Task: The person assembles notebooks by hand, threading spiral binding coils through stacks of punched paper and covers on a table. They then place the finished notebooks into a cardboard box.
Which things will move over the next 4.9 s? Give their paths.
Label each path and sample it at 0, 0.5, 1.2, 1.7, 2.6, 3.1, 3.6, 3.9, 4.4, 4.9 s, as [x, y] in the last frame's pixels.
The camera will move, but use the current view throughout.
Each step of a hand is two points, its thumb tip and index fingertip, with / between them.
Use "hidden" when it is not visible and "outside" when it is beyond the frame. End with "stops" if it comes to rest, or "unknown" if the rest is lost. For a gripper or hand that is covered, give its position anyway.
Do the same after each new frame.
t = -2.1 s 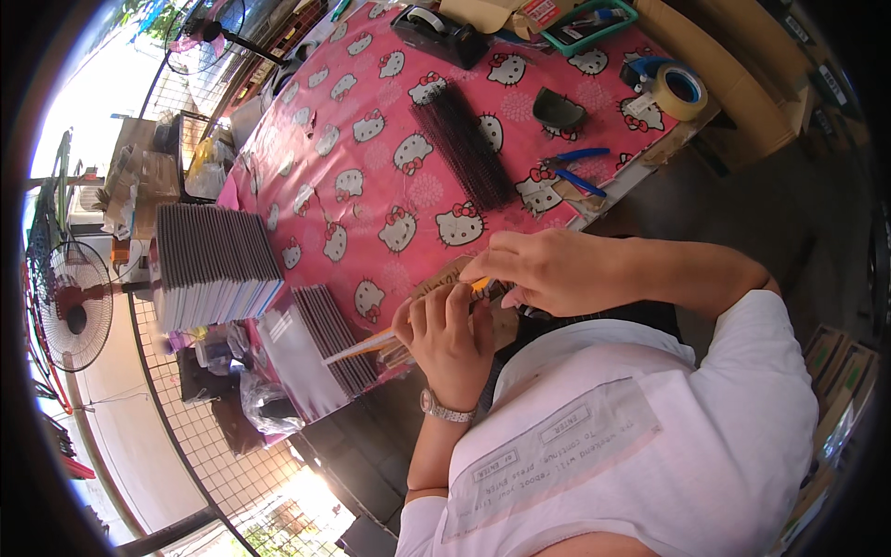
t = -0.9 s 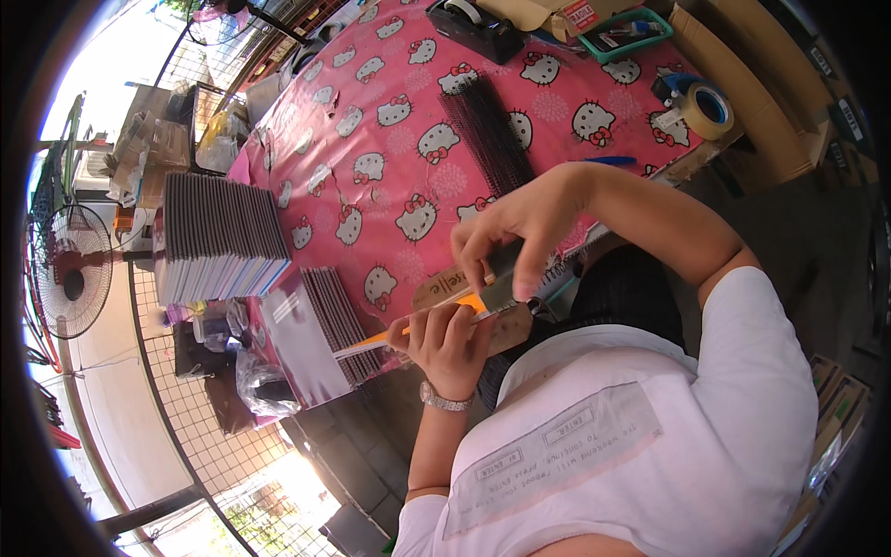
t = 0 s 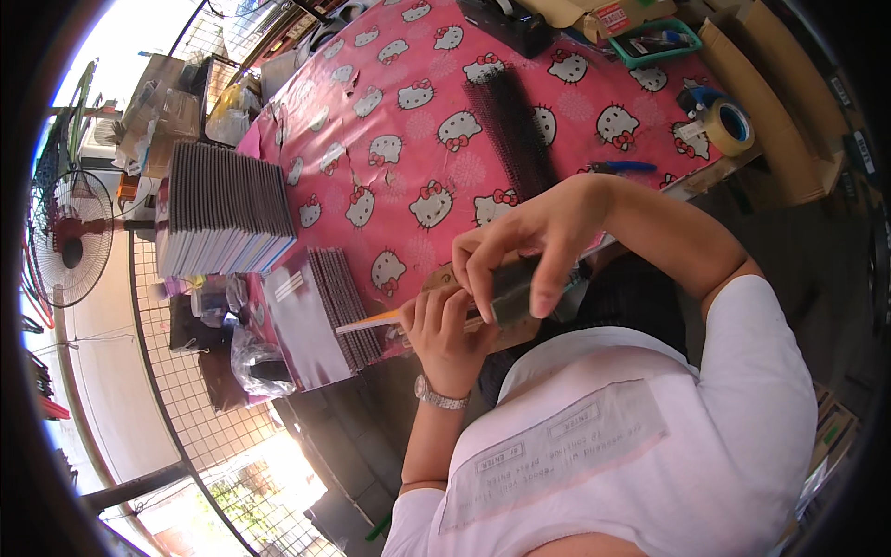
orange and purple notebook: [401, 316] [460, 300] [448, 319] [456, 304] [461, 306] [462, 302] [459, 290] [466, 260] [478, 246] [465, 254]
black spiral coil: [574, 276] [537, 289] [539, 274] [519, 283] [503, 297] [479, 298] [454, 278] [444, 234] stops
dark green rubber pad: [514, 288] [490, 260] [446, 302] [419, 288] [403, 312] [394, 303] [613, 125] stops
blue-handled pliers: [615, 167] [615, 167] [615, 167] [615, 167] [615, 167] [615, 167] [615, 167] [611, 194] [400, 326] [425, 348]
left hand: [494, 310]/[471, 296] [491, 307]/[464, 296] [449, 315]/[421, 312] [439, 314]/[410, 314] [406, 332]/[384, 324] [401, 327]/[376, 320] [372, 320]/[369, 311] [379, 301]/[373, 292] [385, 307]/[376, 291] [373, 308]/[365, 294]
right hand: [527, 312]/[484, 305] [519, 305]/[478, 294] [464, 310]/[428, 300] [442, 318]/[412, 314] [432, 318]/[404, 306] [422, 309]/[394, 307] [596, 182]/[606, 142] [613, 198]/[616, 171] [410, 337]/[399, 306] [391, 323]/[399, 328]

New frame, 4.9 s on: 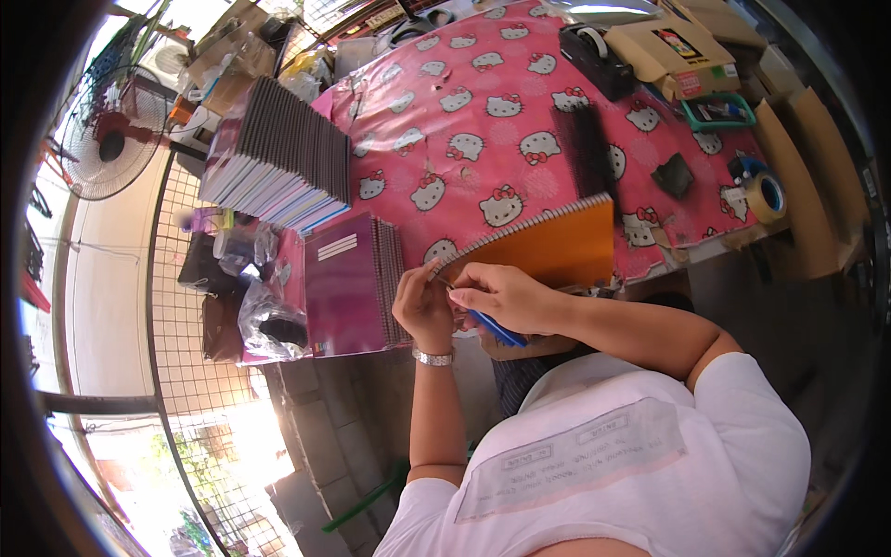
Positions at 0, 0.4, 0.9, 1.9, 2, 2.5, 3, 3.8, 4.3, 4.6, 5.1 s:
orange and purple notebook: [536, 251] [233, 238] [298, 286] [339, 286] [339, 281] stops
black spiral coil: [521, 226] [216, 195] [290, 235] [381, 279] [378, 248] [366, 271] hidden hidden hidden hidden hidden
blue-handled pliers: [490, 323] [421, 296] [388, 319] [394, 316] [395, 310] [632, 226] [665, 227] [682, 228] stops
left hand: [432, 280]/[433, 262] [199, 295]/[192, 290] [257, 343]/[250, 335] [295, 341]/[302, 325] [294, 339]/[298, 322] [309, 323]/[298, 318] [374, 275]/[349, 250] [406, 226]/[390, 208] [522, 117]/[509, 100] [552, 102]/[538, 88] [564, 94]/[549, 84]
right hand: [459, 293]/[461, 302] [378, 283]/[401, 274] [359, 290]/[379, 279] [360, 274]/[376, 270] [363, 274]/[378, 267] [612, 171]/[619, 174] [670, 206]/[683, 197] [791, 222]/[792, 239] [752, 203]/[751, 216] [742, 190]/[737, 200] [755, 180]/[746, 186]

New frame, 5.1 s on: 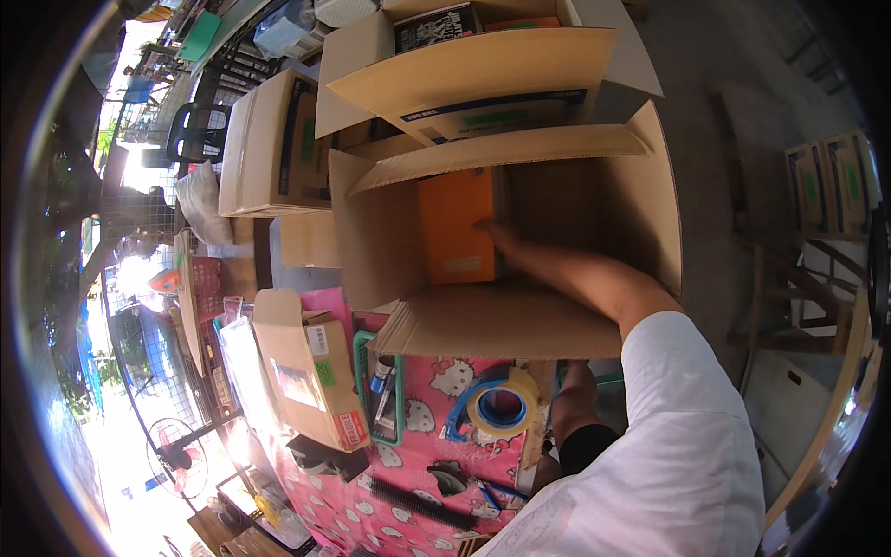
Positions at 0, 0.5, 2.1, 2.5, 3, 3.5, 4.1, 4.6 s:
wooden notebook holder marked Roselle: [473, 547] [473, 547] outside stops
stack of unbound orange and blue notebooks: [461, 226] [435, 242] outside [428, 540] [429, 543] [429, 547] [426, 543] [420, 541]
stack of unbound orange and blue notebooks: hidden hidden hidden hidden [477, 227] [479, 228] [485, 220] [540, 258]
open cardboard box: [508, 234] [508, 234] [508, 234] [508, 234] [508, 234] [508, 234] [508, 234] [487, 244]
left hand: [368, 518]/[357, 514] [376, 540]/[372, 528] outside [447, 548]/[455, 530] unknown
right hand: [472, 227]/[476, 226] [472, 230]/[477, 216] [507, 555]/[489, 554] [355, 453]/[355, 445] [524, 226]/[534, 216] [499, 224]/[506, 233] [493, 216]/[497, 217] [533, 251]/[516, 214]

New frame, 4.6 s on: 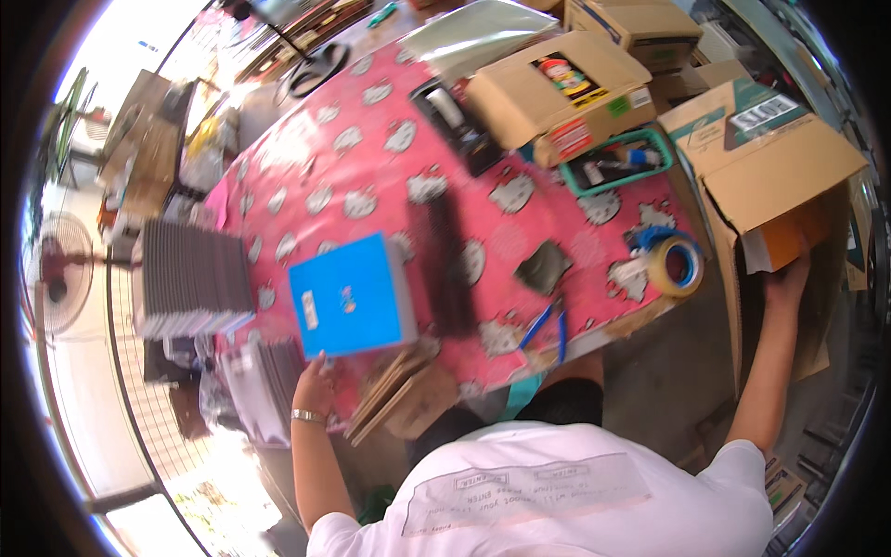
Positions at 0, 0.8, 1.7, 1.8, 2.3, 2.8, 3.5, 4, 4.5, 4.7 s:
wooden notebook holder marked Roselle: [404, 394] [404, 394] [404, 394] [404, 394] [408, 395] [411, 395] [392, 395] [383, 400] stops
stack of unbound orange and blue notebooks: [349, 295] [319, 347] stops
stack of unbound orange and blue notebooks: [784, 237] [606, 217] [794, 419] [795, 426] [798, 436] [604, 327] [340, 295] [334, 298] [336, 308] [338, 305]
open cardboard box: [766, 209] [700, 329] [806, 254] [784, 248] [749, 215] [726, 237] stops
left hand: [323, 355]/[333, 351] [451, 306]/[402, 222] [789, 187]/[783, 176] [775, 168]/[766, 157] [719, 109]/[705, 81] [404, 398]/[385, 378] [375, 406]/[360, 387] [344, 344]/[325, 329] [270, 422]/[258, 429] [284, 420]/[264, 425]
right hand: [798, 229]/[787, 218] [735, 248]/[707, 192] [795, 498]/[806, 469] [789, 502]/[800, 472] [792, 495]/[800, 463] [700, 377]/[682, 337] [385, 319]/[371, 316] [385, 320]/[364, 315] [379, 332]/[360, 312] [369, 330]/[367, 309]

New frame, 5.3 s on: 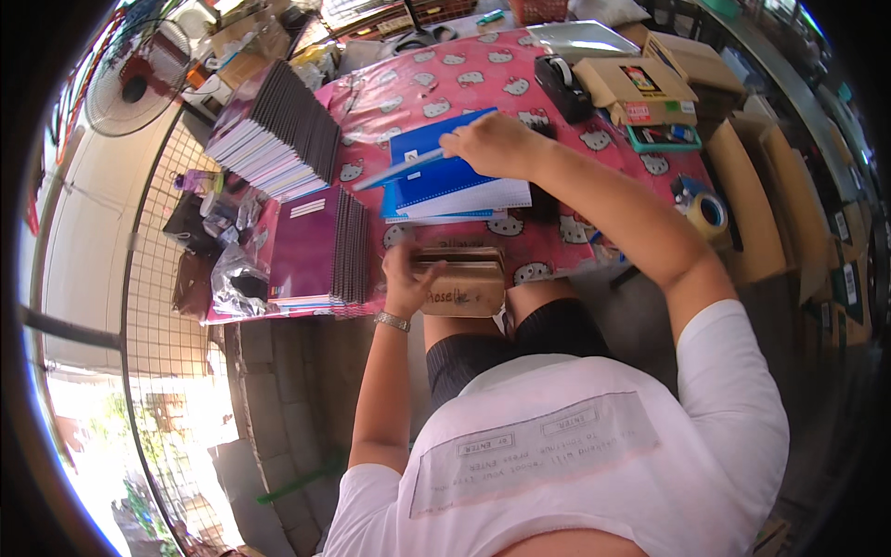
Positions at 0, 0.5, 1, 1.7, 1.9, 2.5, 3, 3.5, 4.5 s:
dark green rubber pad: [620, 187] [620, 187] [620, 187] [620, 187] [620, 187] [620, 187] [620, 187] [620, 187] [599, 192]
wooden notebook holder marked Roselle: [459, 276] [433, 253] stops
light blue notebook: [418, 163] [449, 207] [439, 261] [449, 236] [443, 235] [447, 231] [451, 244] [449, 238] [450, 232]
black spiral coil: hidden hidden hidden hidden [554, 159] [558, 155] [540, 258] [536, 253] hidden
left hand: [436, 260]/[409, 232] [400, 222]/[394, 211] [393, 259]/[391, 248] [499, 254]/[501, 225] [531, 255]/[500, 227] [525, 249]/[518, 222] [504, 272]/[512, 256] [508, 262]/[510, 246] [514, 262]/[515, 244]
right hand: [464, 153]/[460, 153] [504, 196]/[503, 182] [503, 269]/[506, 246] [555, 159]/[567, 158] [560, 159]/[565, 152] [580, 173]/[566, 159] [555, 259]/[540, 245] [558, 255]/[538, 250] [596, 205]/[598, 183]

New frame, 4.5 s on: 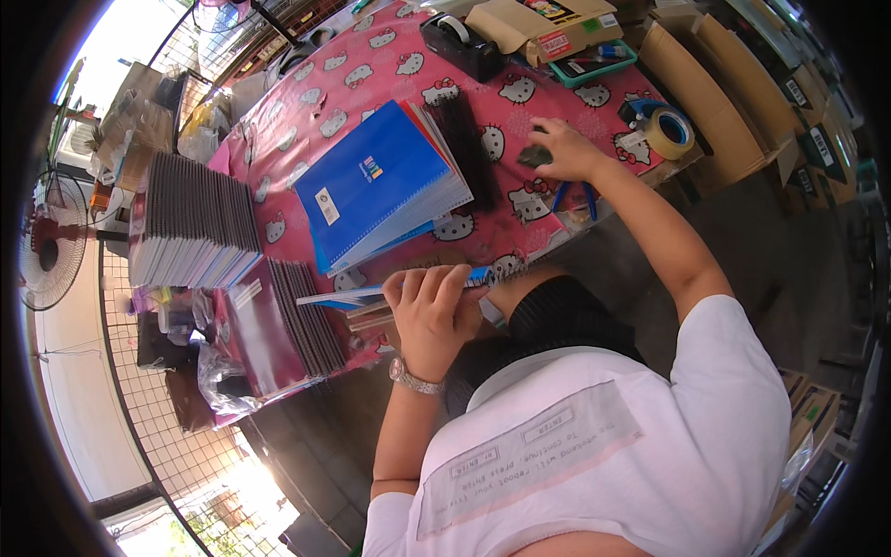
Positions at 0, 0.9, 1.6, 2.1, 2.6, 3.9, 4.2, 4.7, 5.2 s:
dark green rubber pad: [536, 155] [469, 261] [441, 259] [401, 265] [421, 270] [406, 266] [513, 106] [535, 138] [535, 138]
blue-handled pliers: [576, 198] [576, 198] [576, 198] [576, 198] [576, 198] [576, 198] [576, 198] [574, 181] [544, 255]
light blue notebook: [387, 290] [373, 293] [398, 293] [407, 290] [420, 294] [436, 278] [436, 258] [430, 262] [430, 273]
black spiral coil: hidden [528, 262] [531, 241] [478, 263] [481, 274] [458, 266] [425, 250] [422, 245] [424, 267]
left hand: [471, 290]/[465, 272] [449, 295]/[429, 276] [430, 294]/[395, 280] [381, 309]/[355, 300] [398, 306]/[371, 296] [359, 302]/[354, 288] [350, 299]/[346, 292] [356, 321]/[351, 312] [370, 323]/[356, 307]
right hand: [537, 168]/[530, 142] [496, 281]/[450, 276] [459, 268]/[430, 255] [436, 279]/[402, 273] [445, 277]/[414, 268] [429, 279]/[393, 273] [494, 135]/[498, 111] [563, 196]/[581, 161] [550, 283]/[549, 198]

